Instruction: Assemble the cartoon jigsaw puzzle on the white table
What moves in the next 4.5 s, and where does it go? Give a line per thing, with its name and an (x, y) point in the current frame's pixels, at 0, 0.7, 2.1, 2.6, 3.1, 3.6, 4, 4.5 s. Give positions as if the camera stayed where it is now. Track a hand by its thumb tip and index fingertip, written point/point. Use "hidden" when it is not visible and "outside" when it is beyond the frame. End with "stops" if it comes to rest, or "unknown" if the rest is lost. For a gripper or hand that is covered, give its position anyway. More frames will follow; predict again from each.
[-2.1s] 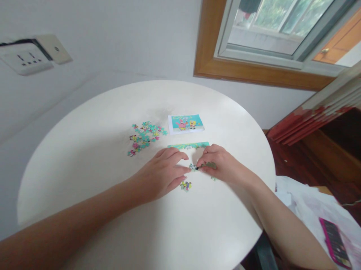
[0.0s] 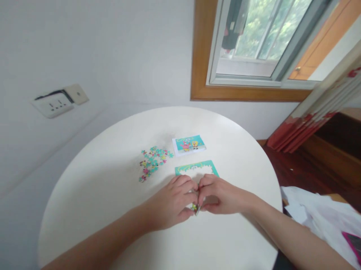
purple and yellow puzzle piece: (197, 209) (198, 206) (196, 184) (194, 187) (194, 187) (191, 186) (190, 198) (192, 205)
left hand: (192, 211)/(198, 206) (189, 215)/(196, 211) (195, 193)/(197, 187) (194, 192)/(195, 186) (192, 191)/(193, 187) (190, 190)/(191, 186) (189, 203)/(189, 197) (195, 217)/(194, 204)
right hand: (204, 209)/(201, 210) (203, 209)/(199, 207) (200, 180)/(201, 183) (197, 183)/(197, 186) (206, 188)/(202, 183) (201, 221)/(196, 205) (202, 214)/(197, 209) (202, 211)/(199, 211)

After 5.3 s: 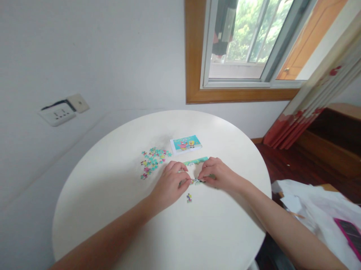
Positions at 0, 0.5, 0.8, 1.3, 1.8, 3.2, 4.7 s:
left hand: (188, 180)/(189, 184) (189, 179)/(189, 182) (189, 180)/(189, 181) (189, 182)/(189, 181) (186, 179)/(189, 177) (187, 184)/(192, 186) (175, 191)/(179, 166)
right hand: (204, 179)/(199, 180) (203, 181)/(199, 183) (203, 182)/(199, 183) (203, 181)/(199, 183) (203, 182)/(199, 183) (203, 182)/(199, 184) (222, 180)/(211, 159)

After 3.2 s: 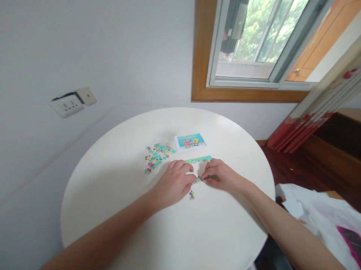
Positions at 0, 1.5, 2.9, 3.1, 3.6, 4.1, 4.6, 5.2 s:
left hand: (190, 181)/(195, 184) (178, 187)/(182, 163) (183, 182)/(188, 164) (184, 181)/(188, 164) (183, 180)/(188, 171) (193, 200)/(190, 187) (193, 199)/(192, 189) (183, 181)/(186, 181)
right hand: (206, 180)/(201, 181) (225, 179)/(215, 158) (222, 178)/(211, 159) (222, 177)/(215, 167) (226, 188)/(220, 183) (223, 188)/(219, 185) (211, 185)/(207, 185) (191, 205)/(191, 190)

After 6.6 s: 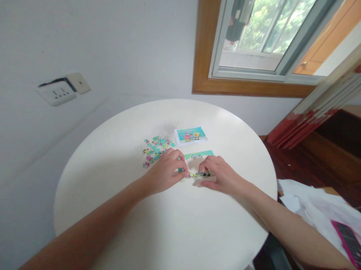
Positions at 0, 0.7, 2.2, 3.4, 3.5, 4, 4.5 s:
left hand: (187, 173)/(187, 175) (188, 173)/(187, 175) (189, 173)/(190, 171) (179, 171)/(186, 171) (180, 173)/(186, 173) (182, 172)/(187, 170) (183, 171)/(187, 169)
right hand: (198, 186)/(200, 173) (200, 183)/(196, 180) (201, 183)/(196, 181) (213, 166)/(203, 164) (219, 162)/(209, 160) (225, 184)/(219, 181) (229, 184)/(219, 182)

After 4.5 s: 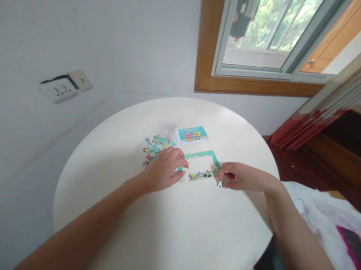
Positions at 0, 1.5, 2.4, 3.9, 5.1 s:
pale green puzzle piece: (220, 184) (192, 176) (188, 178) (188, 177) (184, 179)
left hand: (182, 172)/(187, 170) (187, 175)/(189, 176) (185, 174)/(184, 177) (186, 172)/(184, 174) (179, 175)/(182, 173)
right hand: (230, 186)/(220, 183) (198, 174)/(193, 175) (198, 183)/(192, 182) (198, 183)/(192, 182) (197, 184)/(188, 179)

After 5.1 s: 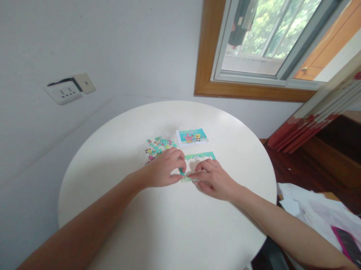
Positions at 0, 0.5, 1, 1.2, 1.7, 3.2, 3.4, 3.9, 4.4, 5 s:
left hand: (180, 174)/(184, 173) (182, 180)/(183, 175) (179, 179)/(183, 175) (179, 179)/(183, 175) (178, 179)/(183, 175) (190, 174)/(193, 159) (190, 174)/(193, 156) (189, 176)/(190, 155) (190, 178)/(189, 156) (188, 179)/(186, 152)
right hand: (198, 183)/(189, 178) (196, 185)/(188, 180) (195, 186)/(189, 181) (195, 187)/(189, 181) (192, 188)/(186, 179) (217, 157)/(212, 147) (217, 168)/(216, 146) (215, 175)/(211, 151) (214, 175)/(211, 153) (217, 168)/(213, 152)

